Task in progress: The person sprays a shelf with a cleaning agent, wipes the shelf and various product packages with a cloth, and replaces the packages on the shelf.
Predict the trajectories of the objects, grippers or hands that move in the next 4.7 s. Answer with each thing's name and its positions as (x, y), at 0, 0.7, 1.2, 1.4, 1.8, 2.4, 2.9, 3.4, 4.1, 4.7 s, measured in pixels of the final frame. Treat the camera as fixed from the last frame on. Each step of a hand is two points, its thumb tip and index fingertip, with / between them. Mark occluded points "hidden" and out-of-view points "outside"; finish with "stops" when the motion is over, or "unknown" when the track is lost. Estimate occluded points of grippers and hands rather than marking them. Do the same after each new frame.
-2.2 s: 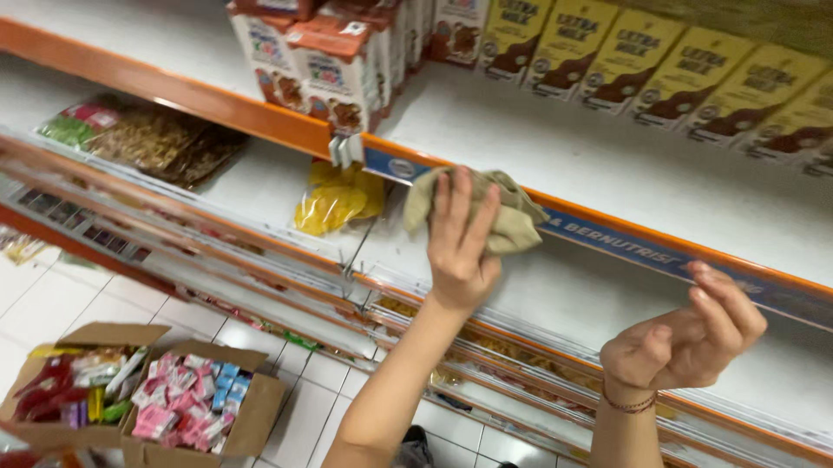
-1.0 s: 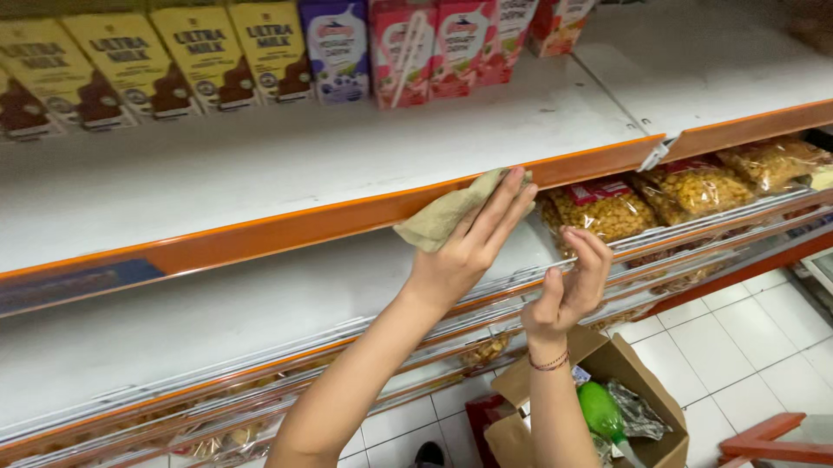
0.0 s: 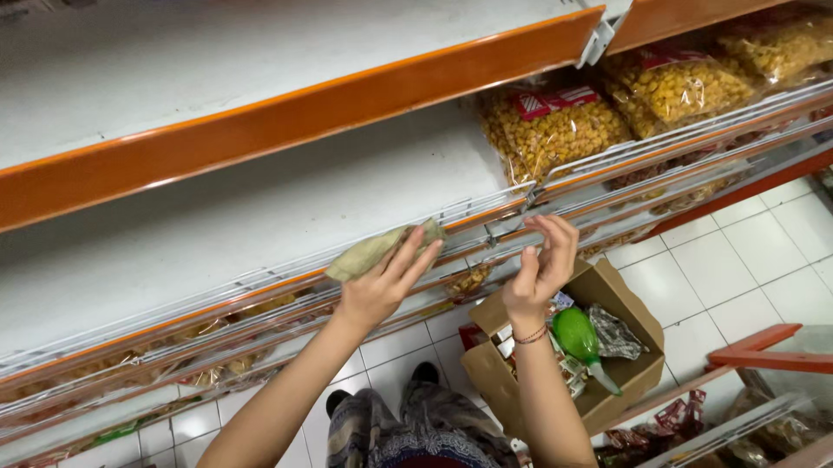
olive green cloth: (381, 251) (436, 240) (342, 288) (268, 316) (97, 367) outside outside outside outside (92, 371)
left hand: (411, 258)/(438, 238) (446, 258)/(462, 228) (380, 283)/(386, 267) (305, 307)/(301, 293) (152, 368)/(88, 367) outside outside outside outside (124, 370)/(130, 351)
right hand: (533, 242)/(540, 216) (518, 251)/(527, 227) (417, 270)/(423, 247) (352, 301)/(358, 275) (232, 351)/(232, 330) (13, 450)/(11, 426) outside outside outside (125, 380)/(119, 361)

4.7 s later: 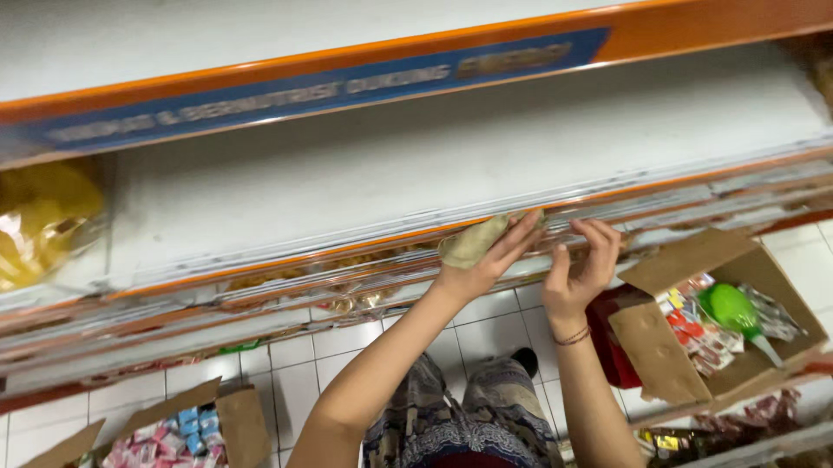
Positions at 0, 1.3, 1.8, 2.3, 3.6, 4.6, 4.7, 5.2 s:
olive green cloth: (479, 241) outside (819, 329) (751, 382) hidden hidden hidden outside
black and white checkered cloth: (771, 313) (771, 313) (771, 313) (778, 323) (805, 399) outside outside outside
left hand: (505, 244)/(535, 224) outside outside (786, 332)/(790, 314) outside outside outside outside
right hand: (561, 244)/(574, 224) outside outside/(825, 317) (783, 372)/(780, 378) (810, 412)/(798, 398) outside outside outside

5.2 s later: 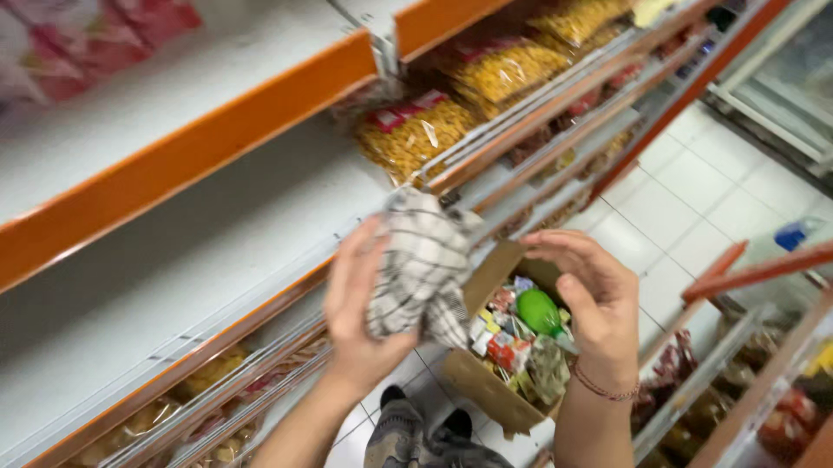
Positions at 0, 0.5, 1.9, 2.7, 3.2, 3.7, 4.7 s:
black and white checkered cloth: (419, 266) hidden hidden hidden outside outside hidden
right hand: (557, 276)/(542, 245) (308, 8)/outside outside outside outside outside outside

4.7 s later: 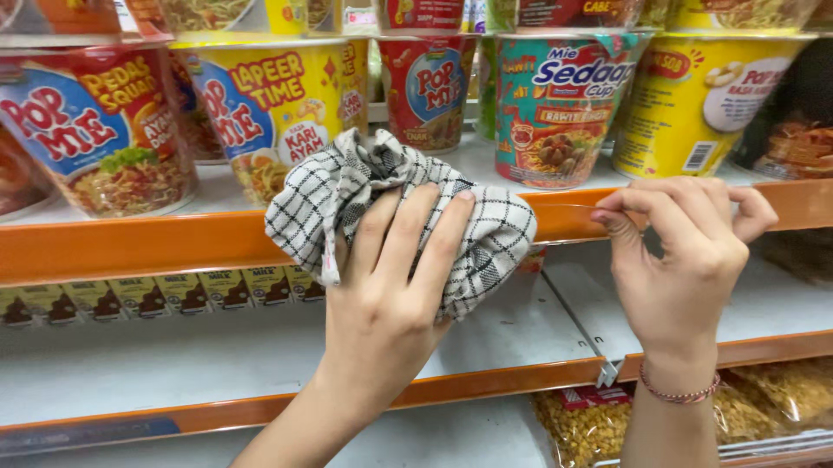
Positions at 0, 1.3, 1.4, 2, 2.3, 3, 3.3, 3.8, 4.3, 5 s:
black and white checkered cloth: (397, 218) (554, 221) (501, 230) (197, 247) outside outside (68, 274) outside outside outside
left hand: (458, 275)/(466, 200) (574, 246)/(586, 202) (528, 254)/(539, 208) (241, 276)/(238, 217) (11, 311)/outside outside (98, 327)/(93, 283) outside outside outside
right hand: (611, 208)/(619, 213) (676, 235)/(681, 228) (674, 239)/(679, 238) (357, 282)/(340, 224) (205, 283)/(197, 230) (110, 313)/(124, 231) (64, 343)/(80, 249) outside outside outside

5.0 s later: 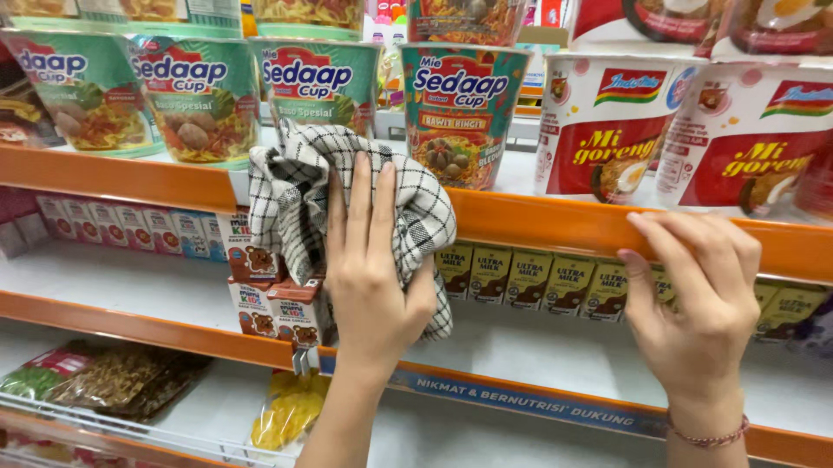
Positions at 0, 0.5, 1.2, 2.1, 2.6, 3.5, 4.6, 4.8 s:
black and white checkered cloth: (351, 218) (521, 225) (433, 222) (395, 218) (432, 248) (400, 387) (488, 410) (407, 391)
left hand: (418, 252)/(386, 168) (559, 284)/(563, 231) (484, 250)/(489, 195) (436, 265)/(435, 215) (442, 271)/(474, 214) (431, 400)/(433, 361) (505, 453)/(508, 394) (452, 429)/(434, 376)
right hand: (626, 249)/(640, 222) (625, 247)/(649, 230) (624, 243)/(633, 240) (625, 253)/(621, 224) (605, 259)/(616, 221) (559, 413)/(560, 384) (559, 410)/(562, 415) (562, 411)/(563, 414)

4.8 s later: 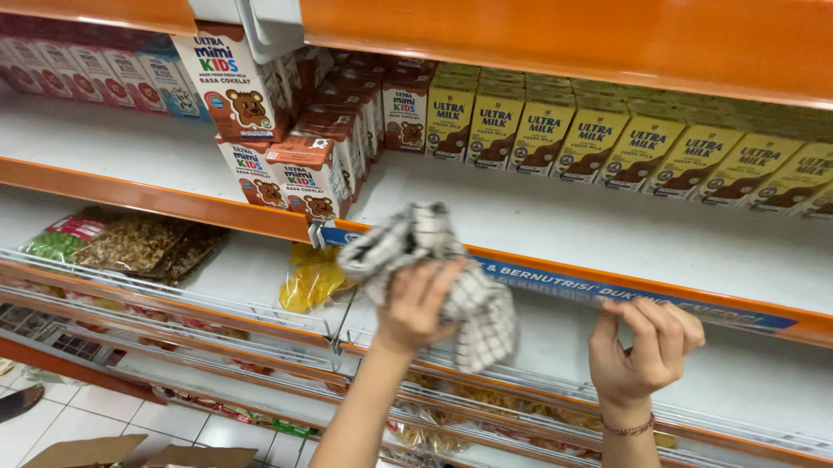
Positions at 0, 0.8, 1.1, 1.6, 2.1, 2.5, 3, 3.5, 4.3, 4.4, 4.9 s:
black and white checkered cloth: (429, 276) (653, 307) (778, 307) outside outside outside outside outside outside outside outside
left hand: (479, 314)/(463, 261) (684, 323)/(733, 299) (813, 340)/outside outside outside outside outside outside outside outside outside
right hand: (609, 299)/(612, 304) (828, 353)/outside outside outside outside outside outside outside outside outside outside

